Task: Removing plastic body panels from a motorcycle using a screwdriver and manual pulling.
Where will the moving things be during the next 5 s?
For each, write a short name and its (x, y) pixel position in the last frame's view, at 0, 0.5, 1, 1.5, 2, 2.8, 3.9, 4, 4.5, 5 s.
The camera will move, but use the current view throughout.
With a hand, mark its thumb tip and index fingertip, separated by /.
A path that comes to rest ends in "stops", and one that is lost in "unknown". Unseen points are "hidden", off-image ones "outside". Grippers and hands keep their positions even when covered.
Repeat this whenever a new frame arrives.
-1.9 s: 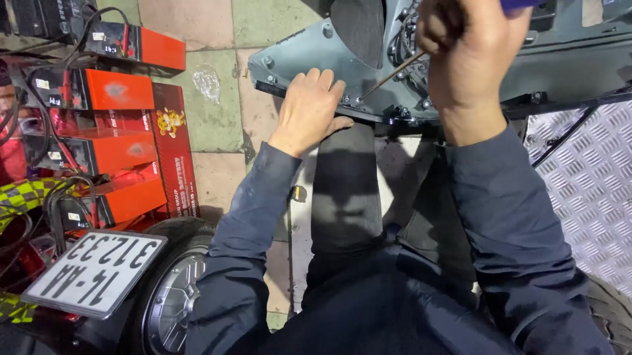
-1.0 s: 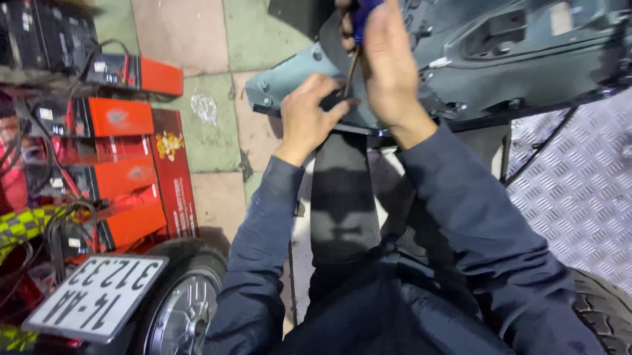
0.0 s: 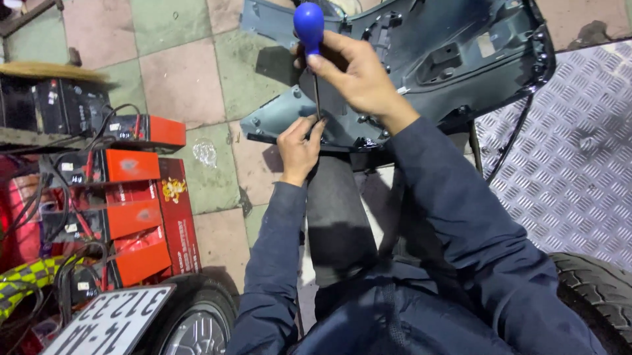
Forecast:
blue-handled screwdriver: (313, 53) (312, 58) (312, 57) (322, 58) (318, 59) (323, 67) (317, 64) (317, 61) (326, 50) (401, 135)
grey-green plastic motorcycle body panel: (415, 64) (415, 67) (411, 64) (411, 61) (405, 67) (400, 71) (401, 65) (404, 62) (406, 66) (405, 73)
left hand: (323, 120)/(320, 122) (324, 120)/(319, 121) (324, 123)/(320, 124) (324, 122)/(323, 122) (321, 124)/(322, 124) (323, 127)/(321, 131) (321, 125)/(319, 131) (321, 124)/(321, 127) (325, 126)/(318, 121) (331, 165)/(339, 166)
right hand: (308, 61)/(295, 37) (307, 64)/(294, 41) (304, 68)/(299, 45) (305, 68)/(340, 58) (300, 65)/(320, 43) (313, 69)/(319, 52) (308, 73)/(306, 51) (310, 69)/(311, 50) (316, 53)/(324, 38) (398, 123)/(391, 133)

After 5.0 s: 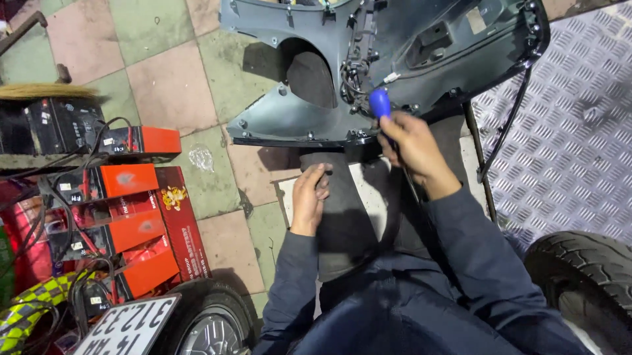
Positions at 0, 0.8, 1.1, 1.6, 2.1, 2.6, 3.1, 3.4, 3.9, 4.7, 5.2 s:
blue-handled screwdriver: (388, 128) (516, 158) (536, 115) (522, 80) (497, 171) (517, 96) (402, 157) (423, 130) (414, 104) (399, 132) (396, 155)
grey-green plastic motorcycle body panel: (390, 59) (390, 59) (390, 59) (390, 57) (408, 64) (378, 62) (361, 73) (359, 73) (362, 67) (369, 71) (368, 73)
long curved black trim strip: (522, 89) (535, 83) (555, 60) (527, 76) stops
left hand: (322, 164)/(330, 164) (387, 176)/(386, 166) (385, 152)/(394, 152) (384, 121)/(399, 132) (368, 132)/(355, 130) (291, 129)/(275, 137) (277, 144)/(265, 152) (293, 154)/(282, 156) (260, 113)/(247, 107) (273, 136)/(266, 139) (270, 132)/(262, 142)
right hand: (384, 116)/(378, 127) (505, 141)/(503, 151) (521, 82)/(512, 106) (501, 64)/(507, 75) (480, 157)/(480, 177) (497, 82)/(499, 98) (389, 162)/(401, 163) (411, 129)/(418, 131) (397, 104)/(399, 98) (380, 129)/(388, 114) (382, 152)/(385, 113)

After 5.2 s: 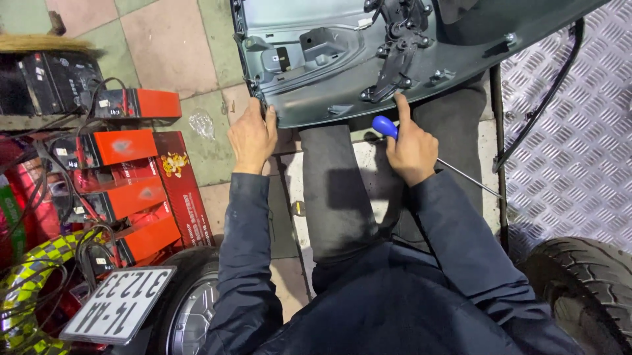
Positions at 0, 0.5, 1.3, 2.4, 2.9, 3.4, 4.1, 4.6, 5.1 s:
blue-handled screwdriver: (407, 142) (416, 130) (423, 124) (426, 124) (424, 125) (434, 121) (448, 124) (451, 136) (438, 126)
grey-green plastic motorcycle body panel: (385, 44) (381, 26) (377, 22) (382, 44) (379, 56) (372, 60) (368, 58) (371, 57) (372, 52)
left hand: (271, 107)/(262, 117) (270, 102)/(266, 114) (265, 102)/(261, 112) (277, 126)/(266, 127) (277, 121)/(277, 116) (374, 149)/(374, 152) (373, 116)/(369, 125) (375, 115)/(377, 121) (388, 116)/(386, 126)
right hand: (393, 137)/(401, 93) (398, 129)/(403, 95) (411, 123)/(412, 97) (414, 121)/(414, 94) (411, 123)/(412, 95) (417, 118)/(416, 82) (439, 123)/(442, 75) (436, 131)/(448, 106) (428, 108)/(429, 77)

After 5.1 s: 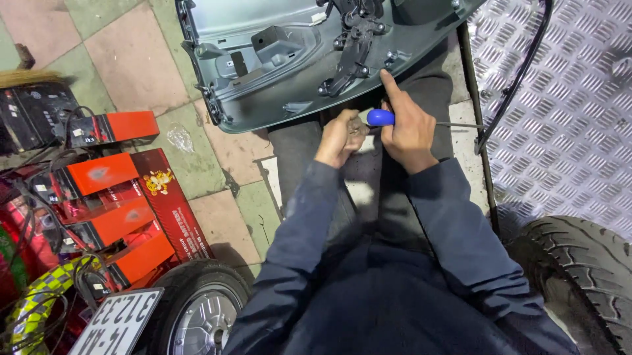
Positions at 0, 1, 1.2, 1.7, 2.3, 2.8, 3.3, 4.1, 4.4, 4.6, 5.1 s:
blue-handled screwdriver: (400, 120) (400, 117) (398, 117) (399, 118) (397, 118) (394, 117) (401, 119) (402, 120) (402, 118) (399, 119) (501, 117)
grey-green plastic motorcycle body panel: (336, 44) (332, 35) (328, 32) (330, 32) (329, 31) (330, 33) (337, 30) (338, 23) (333, 23) stops
left hand: (357, 111)/(355, 122) (400, 62)/(381, 62) (396, 57)/(383, 69) (396, 52)/(378, 74) (390, 46)/(376, 67) (455, 21)/(434, 19) (466, 15)/(429, 40) (462, 12)/(432, 32) outside/(434, 24) (393, 27)/(404, 40) (352, 118)/(354, 136)
right hand: (388, 103)/(383, 71) (386, 116)/(383, 89) (386, 117)/(382, 87) (384, 118)/(381, 87) (385, 115)/(383, 84) (387, 122)/(388, 113) (383, 117)/(386, 114) (385, 120)/(387, 120) (386, 121)/(387, 112) (386, 112)/(382, 88) (494, 118)/(516, 112)

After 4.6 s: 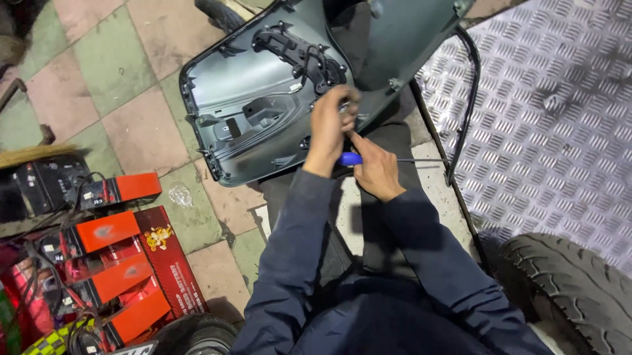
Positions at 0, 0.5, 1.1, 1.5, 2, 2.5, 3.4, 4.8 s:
blue-handled screwdriver: (367, 159) (466, 153) (488, 173) (492, 171) (364, 174) (347, 174) (426, 90) (447, 66)
long curved black trim strip: (475, 84) (476, 83) (500, 83) (488, 80) (371, 107) (347, 127) (348, 133) (352, 123)
left hand: (347, 89)/(358, 97) (329, 162)/(333, 177) (337, 173)/(349, 173) (343, 179)/(355, 173) (334, 197)/(348, 207) (271, 198)/(276, 197) (207, 172)/(213, 197) (204, 175)/(204, 197)
right hand: (356, 155)/(350, 135) (460, 154)/(478, 147) (475, 145)/(474, 155) (472, 144)/(463, 150) (340, 154)/(338, 157) (333, 145)/(331, 145) (410, 65)/(421, 76) (427, 38)/(449, 70)

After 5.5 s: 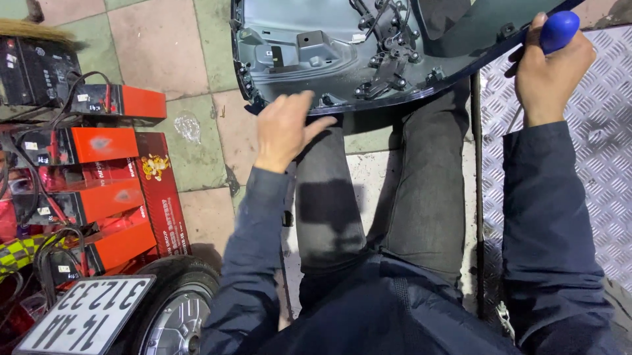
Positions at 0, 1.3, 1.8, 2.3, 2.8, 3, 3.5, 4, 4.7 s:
blue-handled screwdriver: (547, 51) (519, 72) (533, 102) (379, 179) (383, 180) (377, 179) (372, 168) (371, 169) (306, 185)
grey-green plastic motorcycle body panel: (375, 41) (371, 56) (364, 102) (367, 97) (365, 98) (366, 98) (365, 97) (365, 100) (353, 95)
long curved black trim strip: (439, 91) (444, 102) (445, 141) (441, 136) (434, 138) (435, 137) (436, 133) (432, 134) (403, 142)
left hand: (337, 121)/(310, 99) (370, 144)/(334, 139) (366, 185)/(326, 180) (352, 186)/(332, 163) (345, 189)/(333, 167) (351, 185)/(337, 166) (357, 187)/(339, 171) (265, 188)/(274, 207) (277, 184)/(286, 188)
right hand: (541, 11)/(544, 52) (509, 49)/(511, 73) (518, 79)/(529, 115) (375, 180)/(357, 160) (385, 184)/(365, 163) (378, 183)/(355, 154) (368, 181)/(353, 160) (357, 183)/(353, 159) (293, 199)/(288, 177)

